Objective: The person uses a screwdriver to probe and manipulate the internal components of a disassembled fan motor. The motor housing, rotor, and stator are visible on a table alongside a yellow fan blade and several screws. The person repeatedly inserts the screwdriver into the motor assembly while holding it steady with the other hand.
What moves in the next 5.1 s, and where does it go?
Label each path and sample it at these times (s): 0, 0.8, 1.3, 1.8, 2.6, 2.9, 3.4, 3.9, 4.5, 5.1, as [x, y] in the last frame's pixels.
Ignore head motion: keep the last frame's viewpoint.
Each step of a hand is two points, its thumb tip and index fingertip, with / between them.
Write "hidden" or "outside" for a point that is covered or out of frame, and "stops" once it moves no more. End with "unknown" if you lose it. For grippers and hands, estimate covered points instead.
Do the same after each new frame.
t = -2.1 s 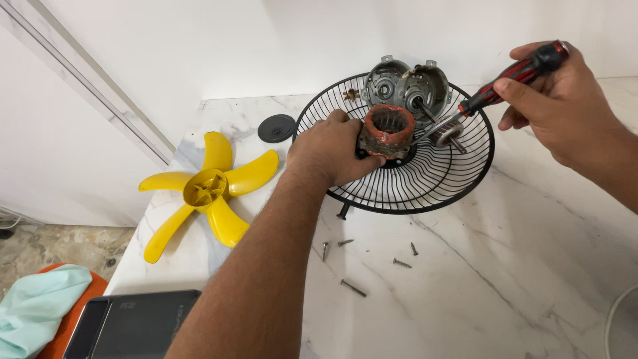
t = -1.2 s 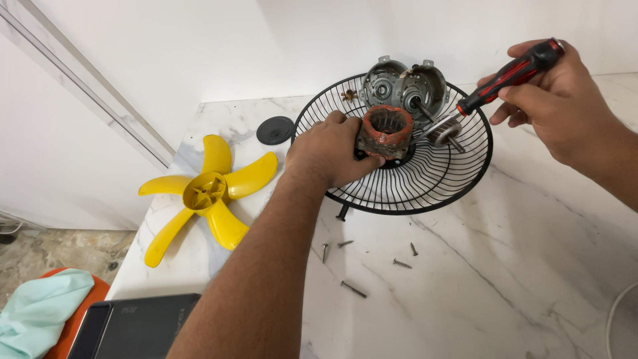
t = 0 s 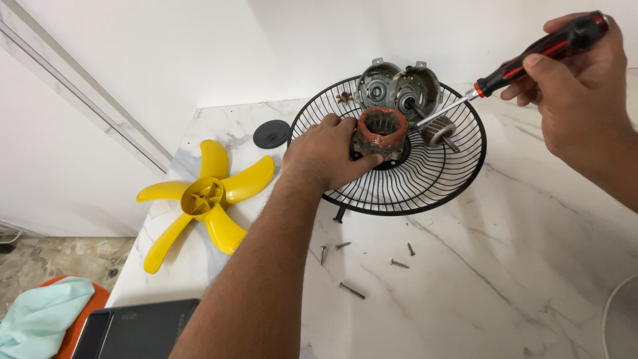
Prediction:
left hand: [379, 163]/[349, 135] [379, 163]/[352, 132] [379, 163]/[352, 130] [379, 162]/[358, 120] [381, 157]/[368, 108] [382, 153]/[370, 105] [382, 153]/[371, 104] [383, 153]/[358, 111] [378, 149]/[363, 113] [380, 147]/[360, 123]
right hand: [535, 60]/[554, 37] [527, 65]/[544, 35] [529, 71]/[545, 29] [527, 69]/[544, 31] [531, 57]/[547, 36] [538, 65]/[540, 36] [532, 54]/[548, 42] [527, 59]/[543, 42] [571, 43]/[530, 43] [545, 42]/[528, 46]

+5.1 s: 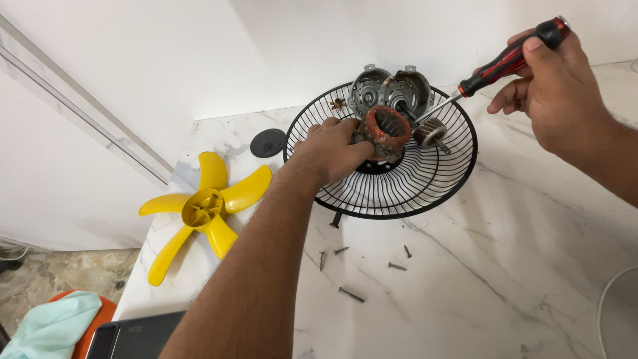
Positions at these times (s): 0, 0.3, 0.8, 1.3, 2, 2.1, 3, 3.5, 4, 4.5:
red and black screwdriver: [489, 75] [489, 75] [475, 89] [472, 97] stops
motor stator with copper windings: [384, 133] [396, 128] [378, 131] [375, 133] stops
left hand: [375, 151]/[356, 127] [415, 154]/[372, 129] [392, 157]/[360, 115] [384, 169]/[354, 129] [385, 167]/[352, 128] [386, 167]/[353, 125] [385, 164]/[351, 117] stops
right hand: [534, 41]/[518, 46] [526, 48]/[514, 46] [505, 71]/[496, 67] [511, 70]/[504, 65] [513, 79]/[507, 65] [506, 69]/[506, 73] [504, 77]/[504, 66] [503, 72]/[496, 62] [504, 85]/[501, 51] [502, 82]/[503, 55]

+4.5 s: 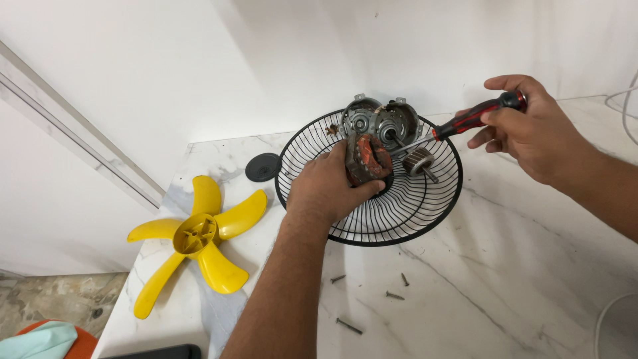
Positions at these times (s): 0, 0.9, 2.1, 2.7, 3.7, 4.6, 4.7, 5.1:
right hand: [491, 114]/[491, 88] [491, 109]/[488, 103] [492, 105]/[484, 98] [490, 100]/[494, 106] [495, 107]/[490, 104] [511, 103]/[494, 94] [507, 98]/[496, 97] [527, 84]/[495, 101]

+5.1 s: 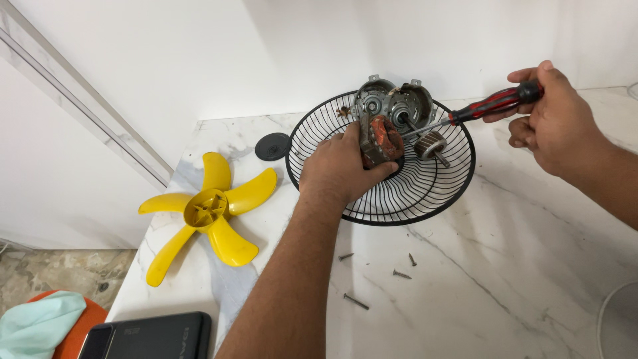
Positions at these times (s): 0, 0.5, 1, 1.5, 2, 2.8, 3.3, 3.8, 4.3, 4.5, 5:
right hand: [548, 67]/[513, 85] [520, 87]/[516, 83] [512, 97]/[513, 78] [503, 84]/[502, 88] [507, 100]/[506, 90] [507, 99]/[510, 82] [503, 81]/[508, 92] [512, 95]/[504, 79] [507, 95]/[502, 83] [507, 89]/[501, 90] [507, 85]/[504, 88]

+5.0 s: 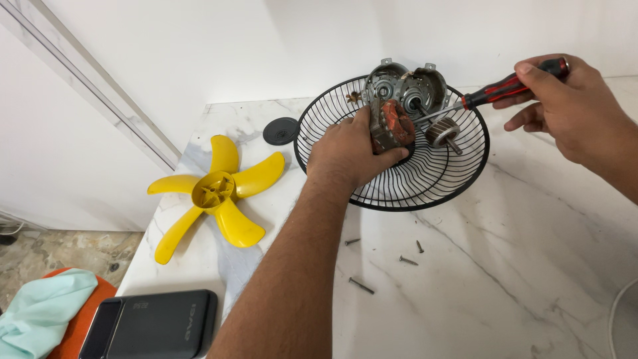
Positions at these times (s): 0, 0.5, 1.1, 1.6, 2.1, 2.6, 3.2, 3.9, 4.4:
right hand: [526, 70]/[522, 74] [525, 82]/[522, 66] [522, 70]/[514, 79] [529, 82]/[525, 66] [523, 75]/[514, 64] [514, 69]/[506, 68] [519, 77]/[507, 64] [523, 81]/[514, 70] [522, 86]/[513, 72]

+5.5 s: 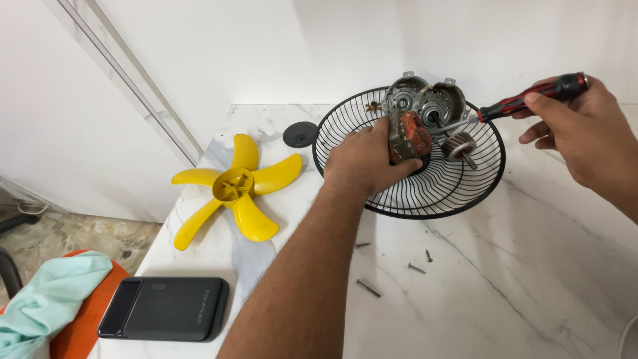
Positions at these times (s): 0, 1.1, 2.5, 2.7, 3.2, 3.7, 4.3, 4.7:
right hand: [535, 98]/[529, 98] [537, 97]/[544, 89] [528, 110]/[542, 81] [524, 104]/[545, 85] [528, 108]/[551, 82] [537, 93]/[548, 81] [539, 100]/[537, 92] [543, 98]/[531, 103]

